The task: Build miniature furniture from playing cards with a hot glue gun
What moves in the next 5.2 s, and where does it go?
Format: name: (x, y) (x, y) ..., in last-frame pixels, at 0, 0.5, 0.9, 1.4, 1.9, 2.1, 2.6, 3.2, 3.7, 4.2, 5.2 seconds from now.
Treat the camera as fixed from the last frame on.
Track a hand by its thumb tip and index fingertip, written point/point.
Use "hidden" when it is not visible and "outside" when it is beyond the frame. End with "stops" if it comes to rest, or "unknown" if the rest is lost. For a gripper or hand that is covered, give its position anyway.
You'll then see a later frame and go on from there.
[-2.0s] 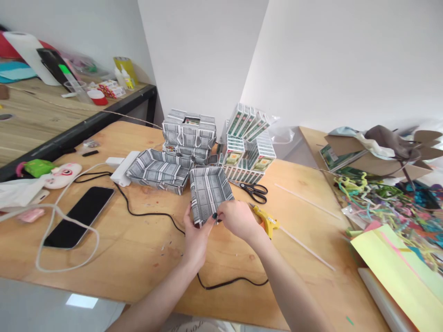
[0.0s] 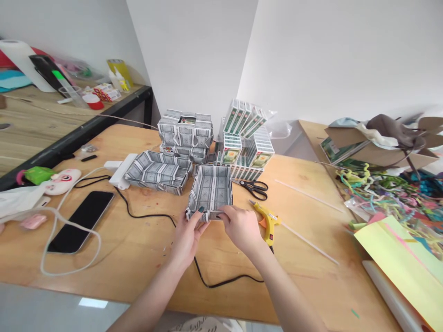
left hand: (202, 210)/(197, 202) (203, 212)/(198, 205) (205, 219)/(193, 199) (192, 228)/(192, 224) (192, 229)/(194, 229) (192, 228)/(194, 228) (191, 228)/(194, 229) (192, 223)/(195, 224) (192, 224)/(196, 223) (193, 225)/(196, 224) (192, 220)/(194, 219)
right hand: (224, 213)/(220, 213) (222, 218)/(218, 216) (214, 217)/(208, 218) (212, 218)/(207, 221) (204, 220)/(204, 223) (202, 219)/(203, 223) (200, 220)/(203, 222) (206, 216)/(201, 220) (208, 217)/(207, 222) (206, 218)/(205, 224) (206, 216)/(202, 220)

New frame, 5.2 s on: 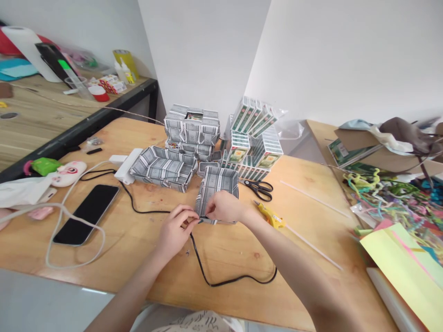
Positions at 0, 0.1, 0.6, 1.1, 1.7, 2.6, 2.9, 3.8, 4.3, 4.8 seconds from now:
gray playing-card tray: (218, 192) (218, 192) (218, 192) (219, 194) (219, 195) (218, 198) (221, 195) (234, 200) (226, 209) (229, 221)
left hand: (197, 218)/(199, 218) (198, 219)/(201, 215) (202, 220)/(208, 218) (203, 220)/(209, 220) (203, 221)/(208, 222) (211, 234)/(218, 231) (236, 240)/(239, 224) (204, 203)/(206, 188) (192, 218)/(194, 197) (205, 173)/(211, 173)
right hand: (211, 215)/(206, 219) (211, 215)/(207, 219) (218, 219)/(213, 223) (278, 243)/(278, 241) (275, 233)/(277, 241) (239, 215)/(237, 206) (250, 201)/(253, 193) (258, 215)/(254, 210) unknown

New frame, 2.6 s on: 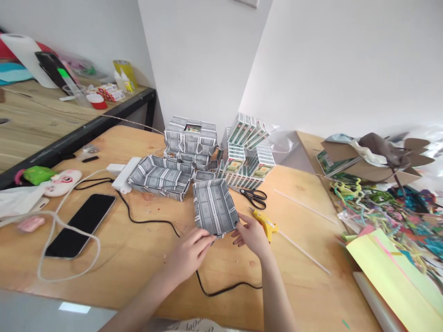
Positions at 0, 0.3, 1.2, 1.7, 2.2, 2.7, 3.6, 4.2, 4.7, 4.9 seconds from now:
gray playing-card tray: (215, 207) (218, 203) (231, 209) (223, 218) (226, 229) (233, 229) (212, 213) (213, 212) (217, 215) (216, 214)
three of clubs playing card: (205, 175) (205, 175) (205, 175) (205, 175) (207, 176) (206, 177) (200, 183) (230, 218) stops
left hand: (209, 243)/(216, 240) (233, 248)/(236, 232) (203, 212)/(205, 198) (192, 227)/(193, 207) (203, 182)/(209, 182) (205, 185)/(206, 189) (195, 184)/(199, 181) (199, 197)/(203, 191) (203, 204)/(202, 198) (206, 206)/(204, 196)
right hand: (236, 223)/(233, 214) (246, 209)/(249, 201) (254, 223)/(250, 218) unknown

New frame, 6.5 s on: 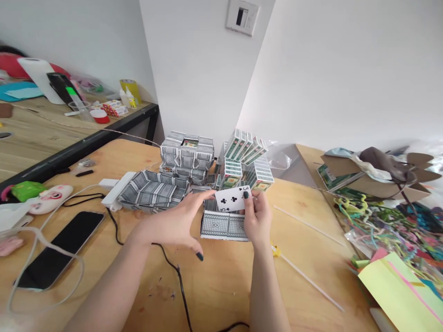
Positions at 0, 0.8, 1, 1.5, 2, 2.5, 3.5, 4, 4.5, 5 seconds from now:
gray playing-card tray: (224, 221) (221, 215) (222, 218) (222, 223) (223, 227) (224, 227) (223, 222) (223, 213) (228, 211) (227, 209)
three of clubs playing card: (233, 199) (247, 198) (248, 196) (237, 201) (234, 207) (235, 210) (233, 199) (232, 191) (233, 185) (234, 183)
left hand: (206, 248)/(215, 191) (206, 223)/(216, 200) (207, 227)/(221, 187) (208, 231)/(224, 188) (208, 236)/(227, 193) (209, 236)/(230, 201) (208, 229)/(225, 189) (212, 224)/(222, 195) (217, 224)/(221, 183) (217, 221)/(228, 195)
right hand: (247, 195)/(246, 199) (250, 203)/(253, 201) (251, 201)/(253, 197) (245, 202)/(246, 194) (246, 205)/(242, 197) (250, 207)/(241, 201) (239, 204)/(243, 208) (223, 222)/(242, 189) (226, 226)/(249, 186) (227, 221)/(247, 186)

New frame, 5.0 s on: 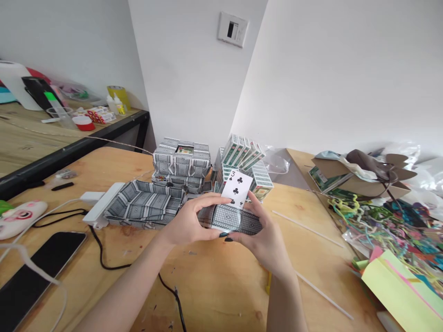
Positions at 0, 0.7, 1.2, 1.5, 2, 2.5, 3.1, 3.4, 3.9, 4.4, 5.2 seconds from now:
gray playing-card tray: (230, 219) (234, 232) (233, 231) (230, 231) (228, 229) (228, 229) (225, 228) (224, 227) (225, 229) (218, 228) (216, 230)
three of clubs playing card: (236, 190) (245, 202) (245, 209) (242, 213) (239, 213) (236, 213) (233, 225) (231, 230) (216, 240) (210, 251) (209, 253)
left hand: (220, 233)/(231, 204) (223, 246)/(233, 217) (221, 244)/(233, 212) (219, 248)/(229, 217) (221, 245)/(230, 213) (222, 246)/(230, 215) (221, 243)/(228, 214) (222, 245)/(227, 215) (215, 211)/(213, 222) (207, 230)/(197, 243) (204, 234)/(188, 245)
right hand: (231, 232)/(249, 193) (246, 218)/(246, 223) (247, 217)/(242, 221) (248, 221)/(240, 222) (248, 220)/(239, 219) (249, 224)/(238, 221) (238, 248)/(232, 216) (231, 237)/(229, 218) (233, 240)/(216, 225) (227, 245)/(207, 236) (225, 248)/(205, 235)

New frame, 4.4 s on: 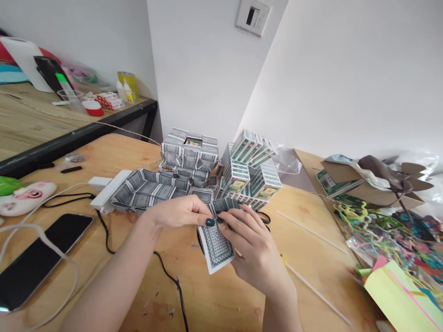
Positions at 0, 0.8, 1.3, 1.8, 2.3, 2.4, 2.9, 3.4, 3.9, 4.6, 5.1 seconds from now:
gray playing-card tray: (226, 224) (223, 226) (228, 226) (229, 207) (239, 225) (239, 227) (238, 224) (234, 241) (237, 248) (234, 253) (229, 257)
three of clubs playing card: (217, 246) (216, 248) (221, 246) (220, 226) (217, 244) (215, 243) (213, 234) (215, 211) (215, 211) (219, 206) (212, 210)
left hand: (216, 225)/(203, 237) (212, 228)/(195, 238) (214, 226)/(203, 236) (211, 213)/(211, 227) (217, 224)/(220, 233) (217, 225)/(219, 232) (227, 211)/(210, 221) (220, 210)/(231, 199) (215, 218)/(231, 202) (218, 212)/(233, 206) (212, 212)/(225, 209)
right hand: (234, 241)/(214, 231) (232, 244)/(213, 230) (234, 243)/(219, 233) (236, 226)/(256, 196) (238, 252)/(259, 198) (235, 251)/(256, 198) (234, 249)/(254, 204) (236, 220)/(248, 202) (236, 221)/(248, 203) (238, 211)/(247, 200) (231, 212)/(237, 202)

